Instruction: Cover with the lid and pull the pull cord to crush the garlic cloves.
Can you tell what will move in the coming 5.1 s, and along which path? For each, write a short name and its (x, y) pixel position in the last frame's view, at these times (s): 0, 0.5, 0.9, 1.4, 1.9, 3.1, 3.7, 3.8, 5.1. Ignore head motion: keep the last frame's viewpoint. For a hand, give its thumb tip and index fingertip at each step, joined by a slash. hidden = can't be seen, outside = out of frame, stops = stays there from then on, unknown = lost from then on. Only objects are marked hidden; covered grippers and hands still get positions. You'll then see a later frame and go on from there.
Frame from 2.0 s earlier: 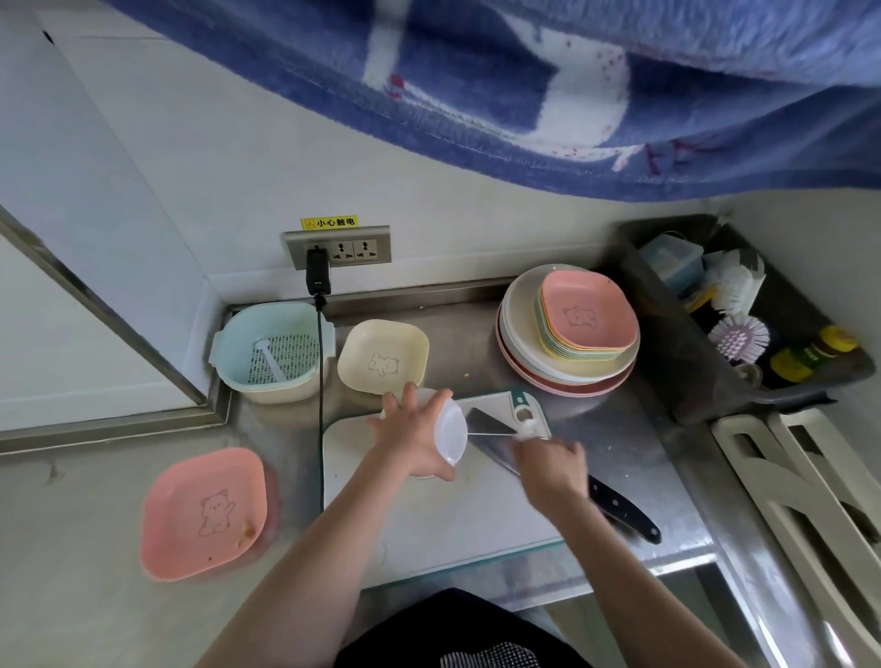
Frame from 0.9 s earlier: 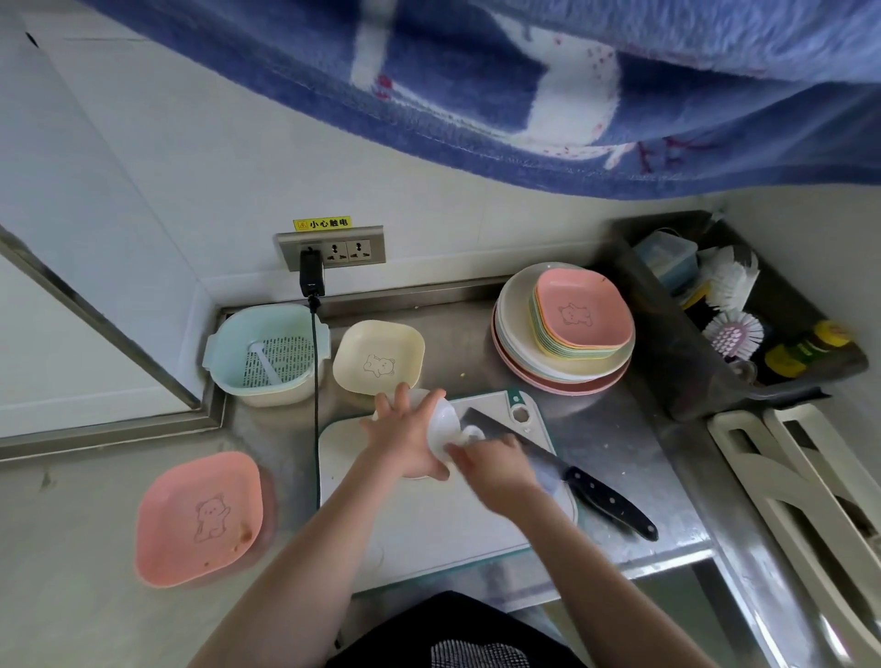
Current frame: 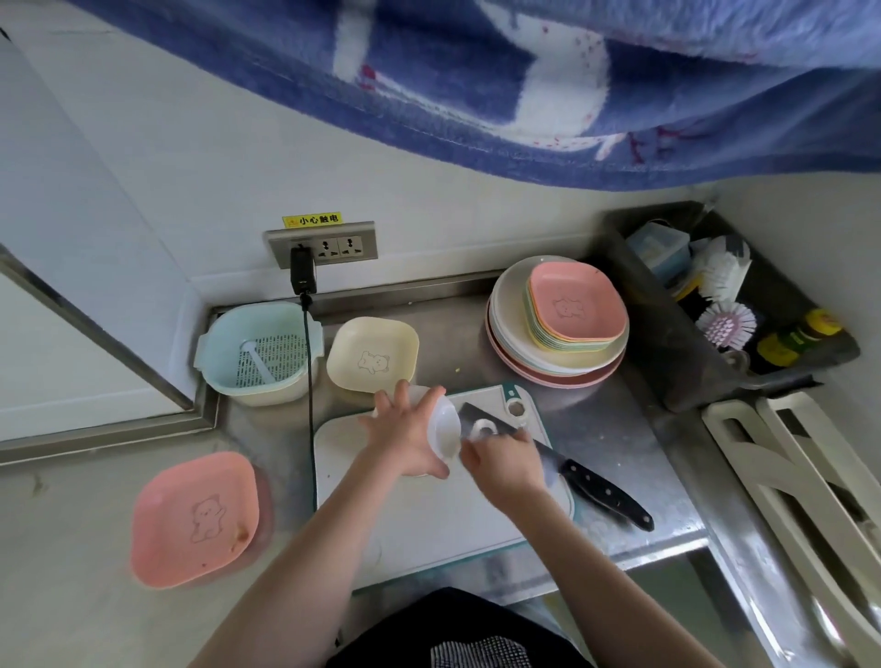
right hand: (474, 432)/(483, 454) (569, 460)/(559, 467) (576, 458)/(563, 462) (528, 425)/(529, 450) (527, 420)/(516, 428) (568, 435)/(561, 455) (500, 440)/(490, 438) (463, 428)/(465, 436) (553, 442)/(552, 451)

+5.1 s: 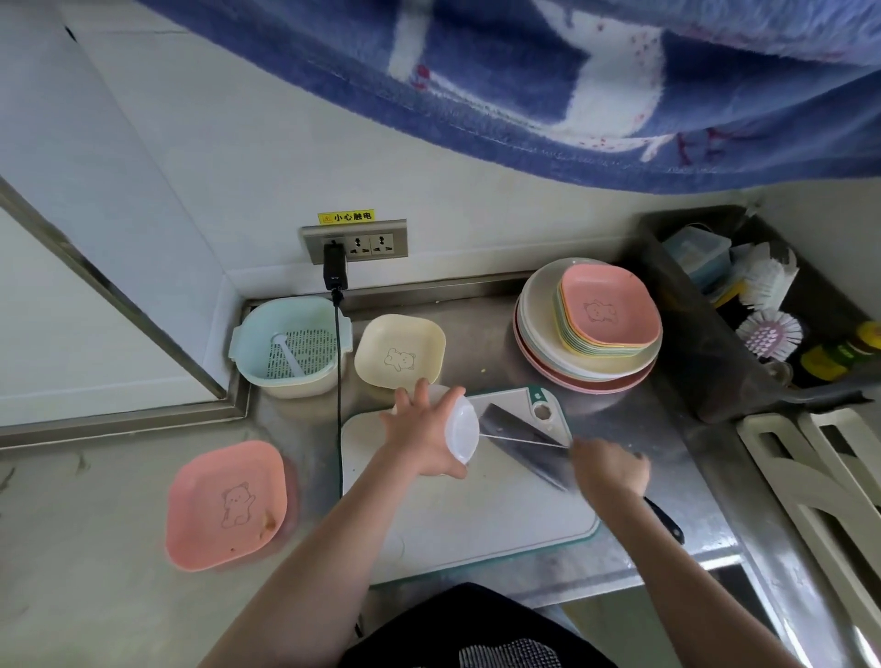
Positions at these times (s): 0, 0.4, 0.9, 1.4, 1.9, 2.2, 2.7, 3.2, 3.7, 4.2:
white-lidded pull-cord garlic chopper: (440, 426) (439, 425) (438, 424) (439, 424) (437, 424) (436, 424) (438, 423) (439, 424) (441, 424) (457, 386)
left hand: (461, 474)/(460, 390) (461, 472)/(458, 389) (460, 471)/(457, 389) (460, 471)/(456, 388) (460, 471)/(456, 388) (461, 472)/(456, 389) (463, 471)/(458, 388) (463, 470)/(458, 387) (462, 471)/(460, 390) (494, 350)/(476, 352)
right hand: (581, 448)/(579, 456) (606, 454)/(599, 461) (595, 449)/(590, 467) (610, 434)/(609, 461) (605, 440)/(597, 465) (501, 418)/(503, 441) (511, 419)/(508, 426) (503, 426)/(499, 429) (463, 437)/(477, 435) (489, 356)/(480, 351)

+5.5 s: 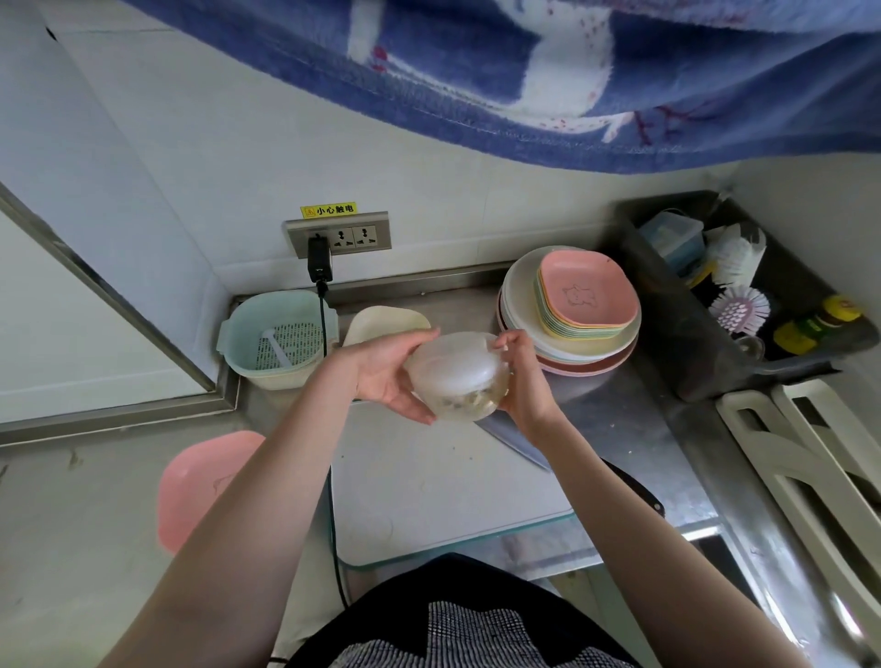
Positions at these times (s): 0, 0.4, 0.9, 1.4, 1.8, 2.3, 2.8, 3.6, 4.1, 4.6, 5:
white-lidded pull-cord garlic chopper: (457, 376) (426, 410) (423, 407) (410, 405) stops
left hand: (448, 341)/(449, 365) (429, 410)/(428, 363) (432, 458)/(464, 384) (423, 450)/(446, 378) (433, 447)/(446, 374) (427, 449)/(446, 377) (427, 449)/(446, 376) (433, 446)/(450, 378) (433, 448)/(447, 375) stops
right hand: (500, 348)/(494, 351) (450, 429)/(459, 417) (453, 457)/(449, 437) (451, 402)/(467, 405) (445, 419)/(450, 410) (494, 419)/(467, 409) (470, 408)/(470, 408) (477, 414)/(487, 426) (552, 420)/(563, 434) (600, 440)/(604, 459) (561, 421)/(566, 439)

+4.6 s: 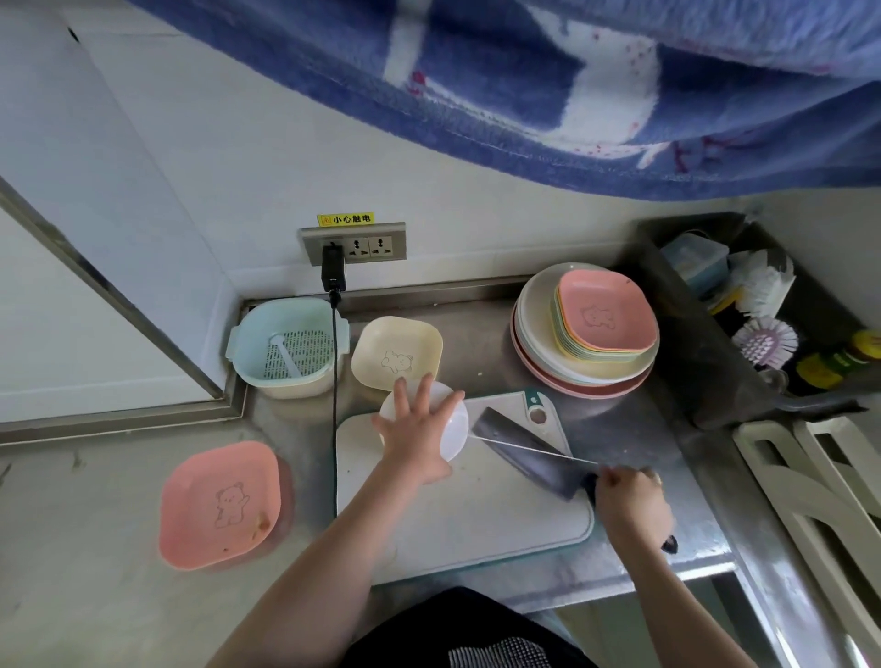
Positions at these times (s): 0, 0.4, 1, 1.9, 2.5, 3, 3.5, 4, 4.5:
right hand: (614, 468)/(616, 487) (573, 446)/(578, 464) (562, 439)/(574, 453) (464, 444)/(477, 460) (481, 431)/(492, 439) (474, 441)/(489, 449) (479, 433)/(497, 446) (508, 429)/(519, 443) (530, 423)/(545, 436)

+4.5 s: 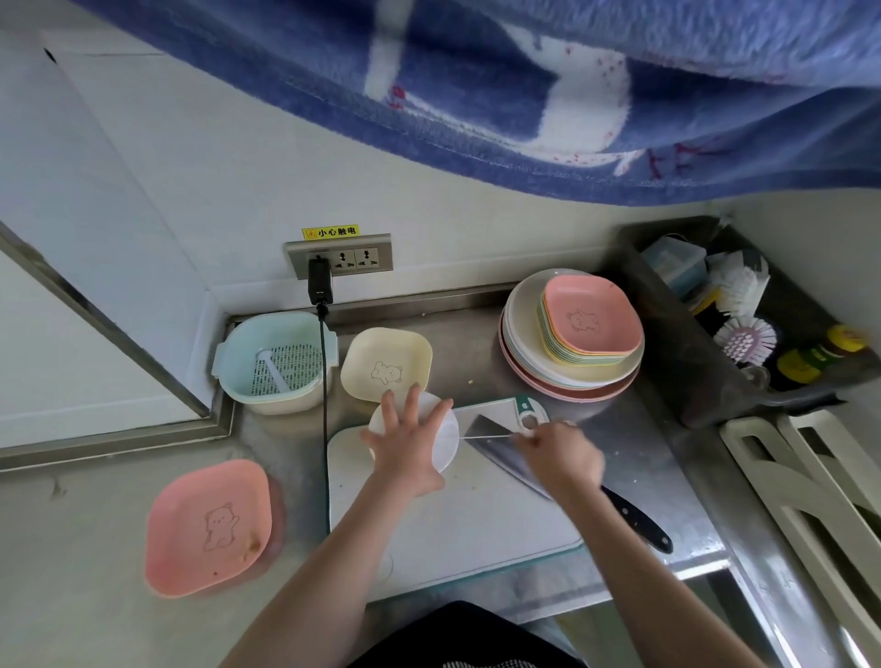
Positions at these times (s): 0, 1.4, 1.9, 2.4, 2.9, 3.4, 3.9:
right hand: (522, 428)/(537, 441) (492, 427)/(504, 443) (443, 439)/(463, 455) (566, 439)/(579, 451) (519, 436)/(533, 453) (466, 438)/(484, 449) (444, 444)/(464, 462)

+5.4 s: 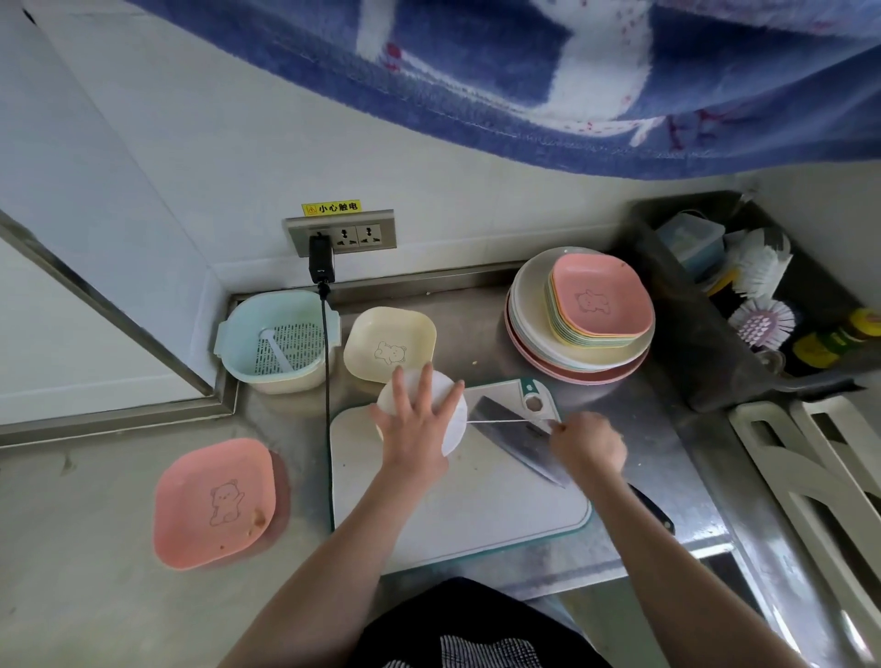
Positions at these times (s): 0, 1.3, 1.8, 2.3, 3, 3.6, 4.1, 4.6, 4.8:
left hand: (436, 452)/(455, 380) (438, 451)/(461, 382) (437, 449)/(454, 377) (434, 453)/(449, 380) (437, 457)/(454, 382) (444, 465)/(435, 363) (409, 468)/(366, 389) (350, 384)/(409, 388) (360, 379)/(416, 381)
right hand: (557, 421)/(570, 438) (479, 415)/(498, 429) (455, 421)/(477, 445) (458, 438)/(486, 462) (489, 413)/(506, 426) (444, 415)/(473, 386) (388, 473)/(388, 375) (385, 400)/(394, 350) (405, 381)/(405, 347)

